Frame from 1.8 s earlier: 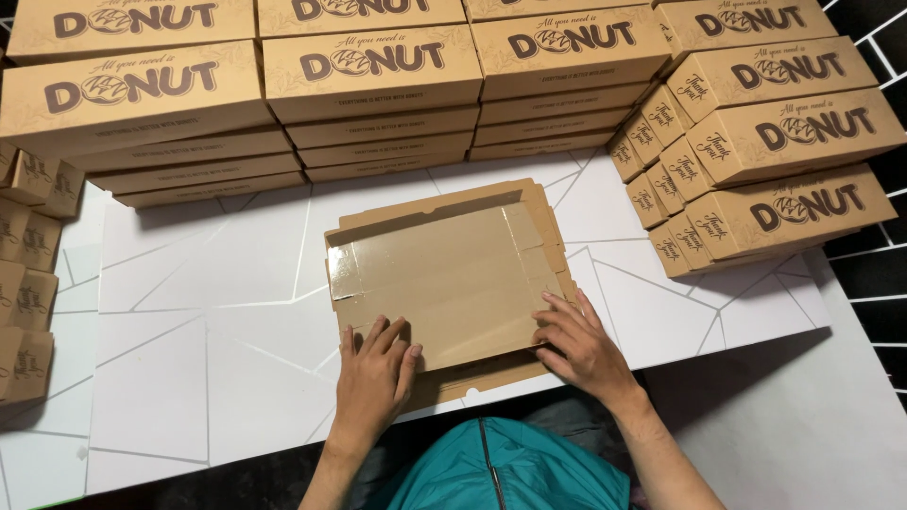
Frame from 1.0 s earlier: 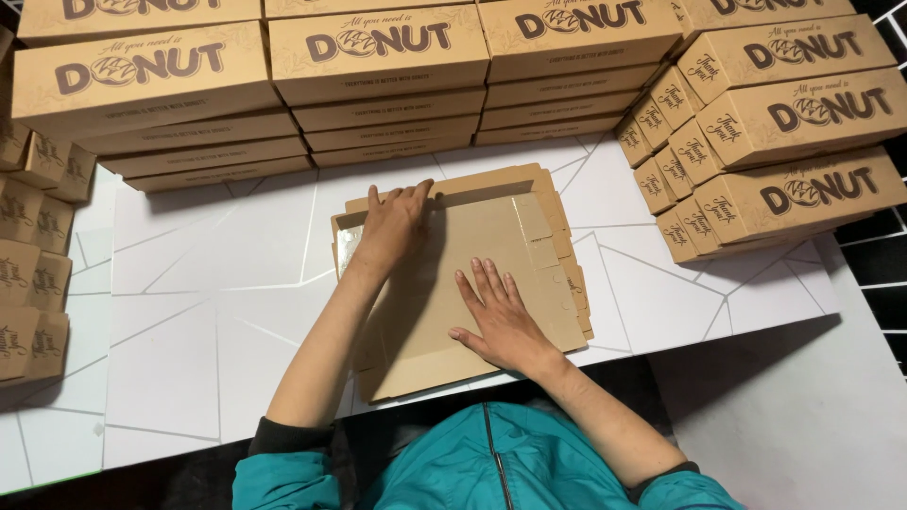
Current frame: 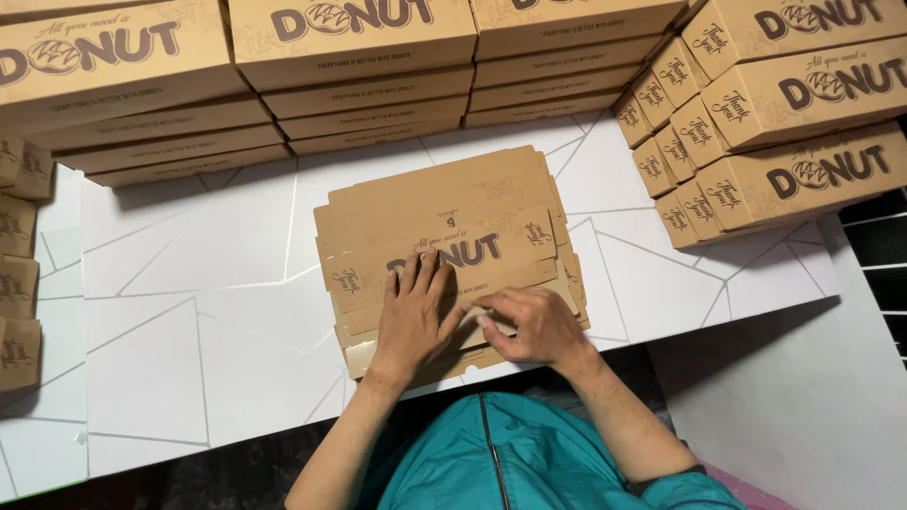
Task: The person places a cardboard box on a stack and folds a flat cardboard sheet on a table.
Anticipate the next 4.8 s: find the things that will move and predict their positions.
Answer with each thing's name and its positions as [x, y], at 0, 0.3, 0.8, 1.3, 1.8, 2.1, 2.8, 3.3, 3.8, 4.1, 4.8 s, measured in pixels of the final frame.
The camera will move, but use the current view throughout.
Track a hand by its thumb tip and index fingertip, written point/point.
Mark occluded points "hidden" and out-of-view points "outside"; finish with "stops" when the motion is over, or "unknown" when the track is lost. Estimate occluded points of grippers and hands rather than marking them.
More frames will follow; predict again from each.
flat brown cardboard donut box blank: [446, 283] [447, 283] [447, 287] [446, 287] [448, 288] [445, 286] [442, 271] [446, 262] [441, 260] [437, 257] [432, 256]
left hand: [470, 304]/[449, 269] [446, 276]/[445, 242] [419, 280]/[390, 247] [372, 278]/[355, 245] [411, 306]/[369, 247] [386, 318]/[359, 254] [339, 197]/[291, 184] [361, 237]/[358, 206] [494, 188]/[487, 157] [487, 185]/[486, 152] [484, 189]/[479, 147]
right hand: [479, 322]/[475, 309] [443, 274]/[446, 234] [480, 250]/[507, 214] [498, 250]/[506, 215] [488, 256]/[500, 217] [559, 228]/[550, 206] [534, 245]/[532, 229] [529, 248]/[528, 229] [531, 247]/[527, 227] [540, 216]/[533, 191] [506, 170]/[496, 142]

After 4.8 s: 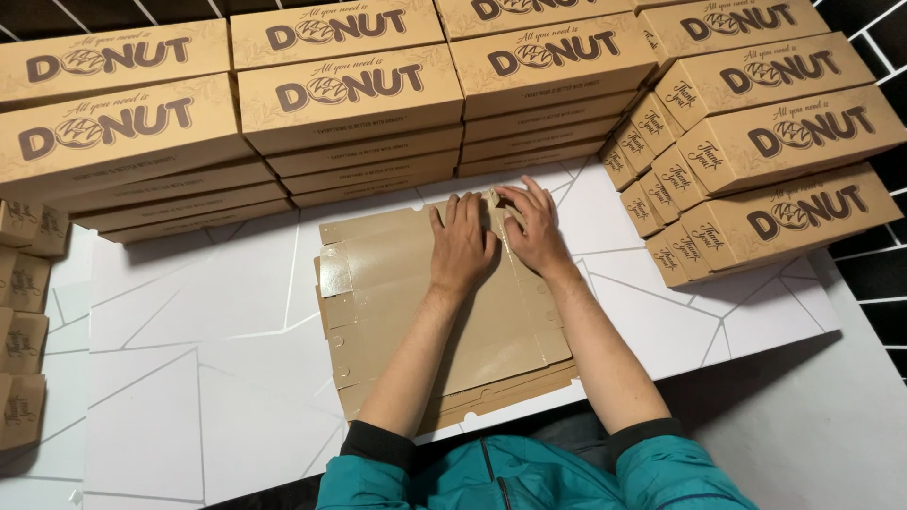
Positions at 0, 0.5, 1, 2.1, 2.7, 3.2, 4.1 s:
left hand: [485, 236]/[480, 196] [488, 235]/[483, 201] [487, 235]/[485, 203] [491, 243]/[496, 206] [493, 249]/[489, 234] [488, 251]/[492, 242] [486, 246]/[489, 234]
right hand: [506, 218]/[495, 191] [495, 216]/[488, 194] [499, 217]/[488, 202] [529, 226]/[522, 207] [513, 228]/[499, 217] [514, 225]/[501, 230] [513, 233]/[503, 252]

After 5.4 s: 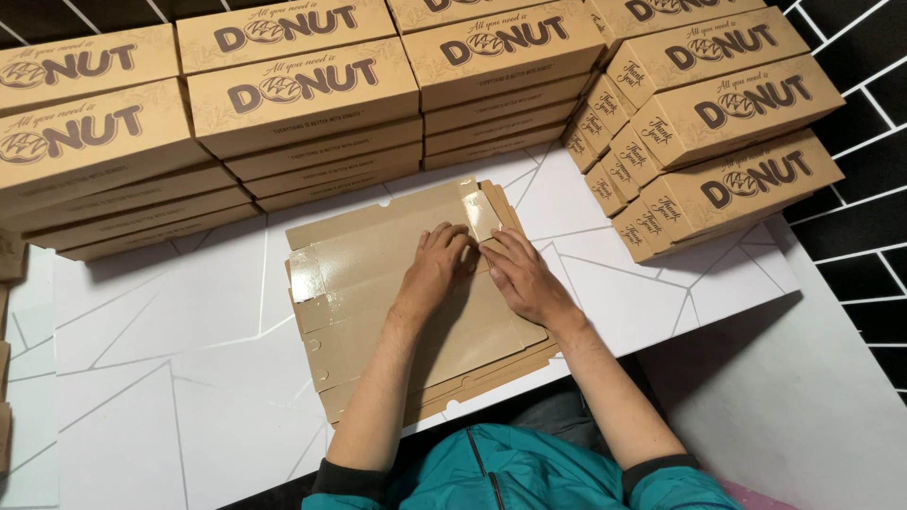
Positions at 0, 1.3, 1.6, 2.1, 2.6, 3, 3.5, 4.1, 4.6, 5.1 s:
flat brown cardboard donut box blank: [411, 290] [409, 284] [409, 286] [400, 278] [397, 275] [400, 275] [395, 274] [402, 276] [397, 274] [397, 281]
left hand: [469, 268]/[474, 245] [468, 263]/[469, 242] [479, 294]/[468, 264] [466, 301]/[468, 258] [471, 295]/[461, 248] [474, 301]/[472, 283] [474, 297]/[470, 284] [481, 308]/[478, 270] [473, 310]/[469, 290] [467, 323]/[496, 289]
right hand: [492, 267]/[480, 252] [513, 255]/[499, 259] [542, 269]/[523, 265] [500, 294]/[483, 275] [511, 307]/[492, 290] [495, 286]/[479, 264] [503, 300]/[489, 290] [499, 292]/[486, 276] [513, 296]/[497, 299] [541, 305]/[521, 299]

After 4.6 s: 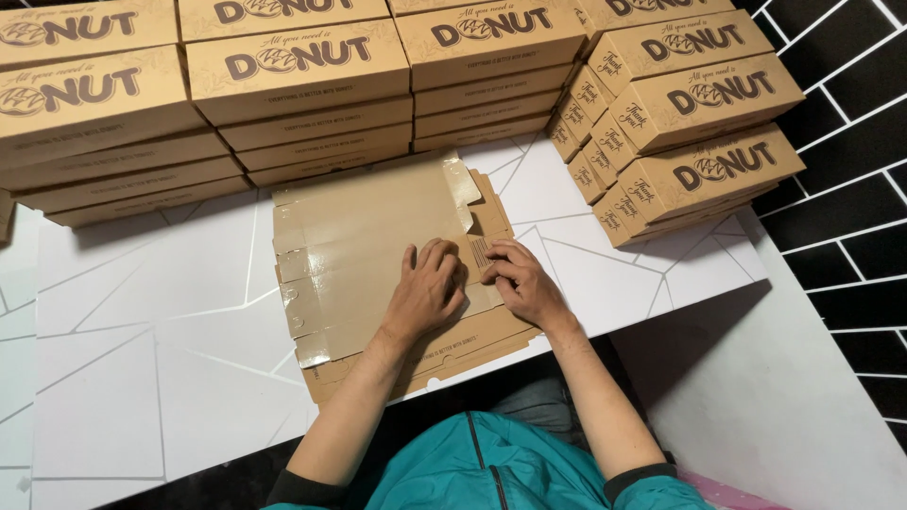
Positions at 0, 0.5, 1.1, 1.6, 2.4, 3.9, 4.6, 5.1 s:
left hand: [460, 291]/[457, 272] [453, 303]/[482, 269] [473, 307]/[480, 270] [472, 313]/[481, 271] [448, 282]/[455, 250] [317, 236]/[311, 207] [317, 237]/[309, 203] [287, 236]/[282, 231]
right hand: [499, 278]/[484, 281] [526, 287]/[507, 281] [503, 308]/[489, 301] [503, 306]/[492, 301] [503, 297]/[493, 278] [325, 222]/[317, 200] [326, 222]/[317, 202] [338, 218]/[327, 214]

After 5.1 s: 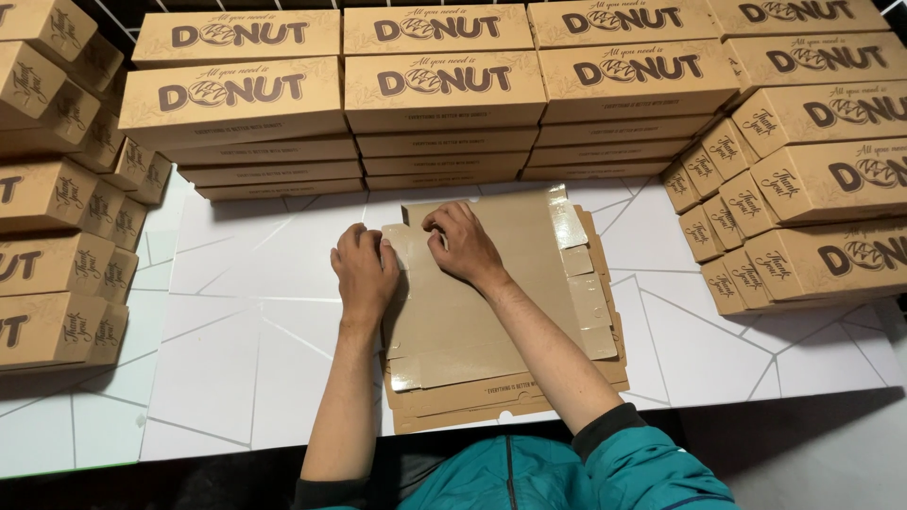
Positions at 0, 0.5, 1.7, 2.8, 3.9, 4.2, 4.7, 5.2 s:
left hand: [385, 243]/[379, 237] [431, 264]/[420, 243] [414, 266]/[417, 262] [414, 283]/[414, 283] [413, 298]/[418, 279] [414, 294]/[416, 288] [411, 297]/[415, 284] [410, 293]/[415, 291]
right hand: [436, 235]/[426, 229] [442, 228]/[423, 218] [430, 247]/[421, 252] [439, 228]/[425, 218] [425, 280]/[409, 256] [421, 269]/[411, 253] stops

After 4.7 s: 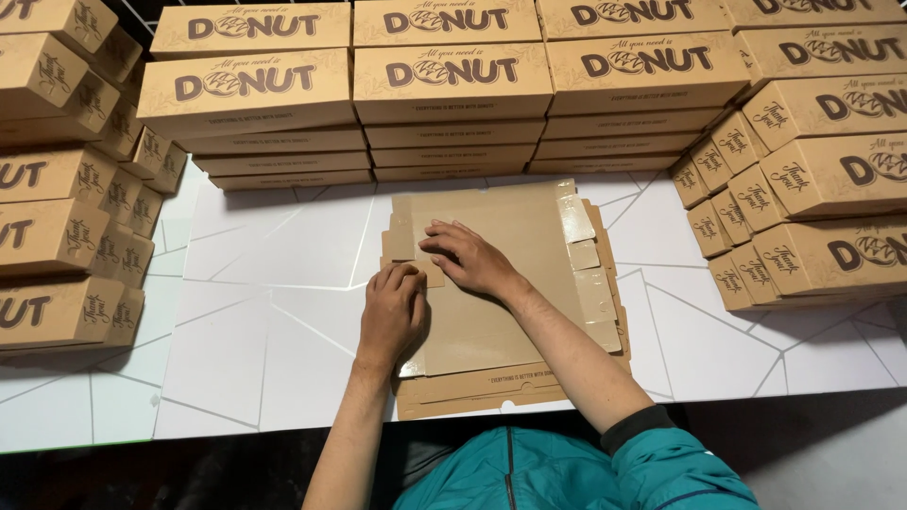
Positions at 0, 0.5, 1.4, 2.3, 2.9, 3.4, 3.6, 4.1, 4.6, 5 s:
left hand: [421, 290]/[426, 277] [420, 286]/[425, 284] [384, 288]/[389, 286] [425, 340]/[427, 326] [424, 306]/[425, 295] [435, 328]/[432, 303] [435, 321]/[433, 303] stops
right hand: [432, 262]/[421, 247] [431, 266]/[420, 249] [447, 255]/[426, 248] [437, 339]/[426, 272] [437, 331]/[430, 278] [444, 333]/[439, 279] [444, 305]/[441, 277] [447, 307]/[444, 276] [449, 319]/[443, 277] [452, 326]/[444, 277]

